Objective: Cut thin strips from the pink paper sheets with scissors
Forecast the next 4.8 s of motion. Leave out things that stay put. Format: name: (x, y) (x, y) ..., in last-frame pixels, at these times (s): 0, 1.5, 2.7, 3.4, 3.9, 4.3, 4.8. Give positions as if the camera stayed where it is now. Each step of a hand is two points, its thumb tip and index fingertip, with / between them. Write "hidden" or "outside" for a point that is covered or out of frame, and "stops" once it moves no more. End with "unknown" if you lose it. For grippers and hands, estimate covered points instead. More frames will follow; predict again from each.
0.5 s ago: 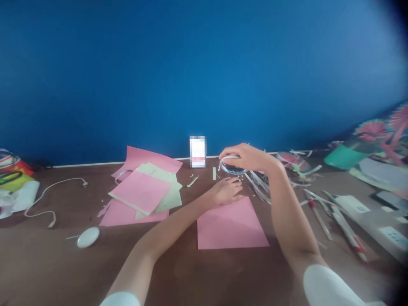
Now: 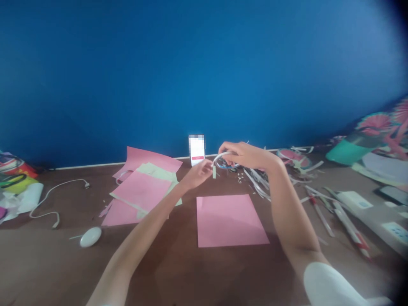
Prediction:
pink paper sheet: (230, 220) (221, 219) (217, 218) (218, 215) stops
small pale green paper scrap: hidden (188, 186) (185, 176) hidden hidden hidden hidden
left hand: (214, 173)/(216, 168) (207, 202)/(199, 192) (208, 187)/(193, 184) (195, 158)/(192, 146) (200, 148)/(196, 136) (203, 152)/(199, 139) (202, 152)/(199, 141)

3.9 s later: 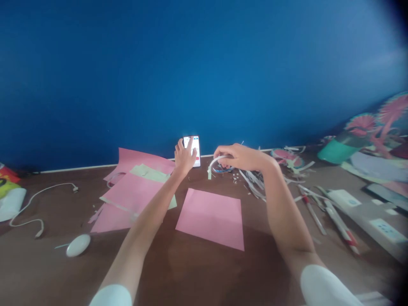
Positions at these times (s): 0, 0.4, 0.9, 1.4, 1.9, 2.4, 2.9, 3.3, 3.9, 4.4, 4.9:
pink paper sheet: (212, 218) (212, 218) (212, 218) (212, 218) (212, 218) (213, 209) stops
thin white tape roll: (222, 164) (222, 165) (222, 165) (222, 164) (223, 164) (223, 165) (218, 167) (217, 169) (219, 176) (220, 178) hidden
left hand: (195, 149)/(191, 137) (197, 153)/(194, 140) (197, 153)/(194, 142) (197, 156)/(196, 145) (203, 169)/(205, 166) (212, 205)/(221, 199) (201, 173)/(205, 173) (198, 175)/(197, 172) (188, 184)/(187, 181) (188, 188)/(189, 186) (187, 187)/(188, 187)
right hand: (220, 161)/(216, 161) (219, 162)/(216, 162) (219, 162)/(216, 162) (219, 161)/(216, 161) (220, 161)/(217, 161) (219, 162)/(215, 162) (213, 166)/(211, 167) (212, 168)/(210, 169) (209, 180)/(207, 182) (212, 183)/(216, 187) (211, 185)/(212, 188)

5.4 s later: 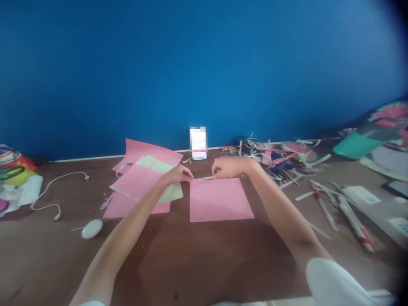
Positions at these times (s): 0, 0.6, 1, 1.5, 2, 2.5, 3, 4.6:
thin white tape roll: hidden hidden hidden (229, 173) (227, 167) (225, 162) (227, 162) hidden
left hand: (193, 180)/(194, 180) (193, 182)/(194, 182) (191, 183)/(193, 180) (190, 181)/(197, 180) (201, 184)/(200, 176) (199, 178)/(199, 172) (189, 165)/(190, 167) (190, 174)/(191, 178)
right hand: (218, 178)/(217, 182) (217, 179)/(219, 182) (217, 179)/(220, 182) (225, 178)/(224, 179) (218, 171)/(214, 172) (216, 162)/(210, 163) (218, 162)/(214, 164) unknown

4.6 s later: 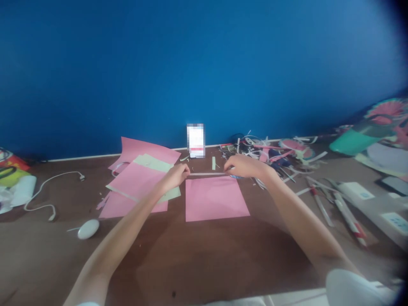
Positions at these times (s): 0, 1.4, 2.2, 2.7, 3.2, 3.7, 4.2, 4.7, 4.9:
left hand: (188, 172)/(188, 176) (190, 180)/(188, 178) (187, 178)/(185, 176) stops

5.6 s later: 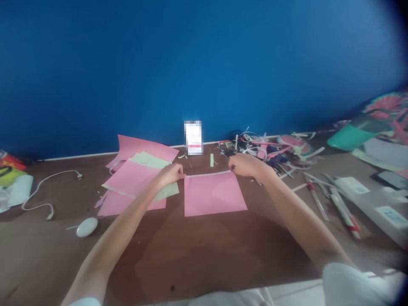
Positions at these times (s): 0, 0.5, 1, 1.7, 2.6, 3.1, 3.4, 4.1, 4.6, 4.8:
pink paper sheet: (213, 193) (214, 191) (211, 193) (210, 197) (202, 171) (204, 168) (203, 164) (219, 185) stops
thin white tape roll: hidden (234, 160) (230, 158) (228, 158) (255, 148) (242, 151) (237, 154) (234, 177) (238, 180) (238, 180)
left hand: (186, 175)/(181, 176) (222, 166)/(222, 165) (224, 161)/(223, 166) (219, 160)/(219, 164) (197, 146)/(198, 148) (191, 142)/(191, 144) (187, 140)/(188, 142) (195, 176)/(201, 167) (215, 224)/(210, 204) (212, 219)/(209, 210)
right hand: (238, 169)/(232, 172) (234, 162)/(227, 161) (230, 160)/(225, 162) (225, 161)/(221, 161) (253, 145)/(248, 148) (240, 153)/(231, 148) (232, 155)/(227, 151) (226, 173)/(222, 169) stops

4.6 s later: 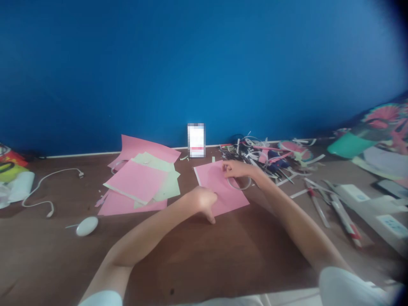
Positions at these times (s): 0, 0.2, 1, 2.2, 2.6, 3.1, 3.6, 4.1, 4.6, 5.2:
pink paper sheet: (222, 186) (222, 186) (209, 171) (209, 175) (207, 181) (206, 198) (189, 207) (202, 192) (204, 190) (208, 197)
left hand: (216, 227)/(211, 207) (213, 223)/(210, 213) (193, 176)/(189, 178) (209, 157)/(210, 160) (209, 164)/(206, 170) (211, 166)/(204, 169) (216, 172)/(209, 175) (213, 159)/(217, 161) (209, 154)/(212, 155) (213, 161)/(213, 158)
right hand: (227, 177)/(224, 172) (226, 177)/(224, 173) (225, 171)/(221, 171) (213, 165)/(215, 168) (215, 165)/(215, 167) (218, 169)/(218, 171) (224, 170)/(229, 173) (226, 154)/(222, 154) (235, 151)/(239, 157) (223, 148)/(225, 153)

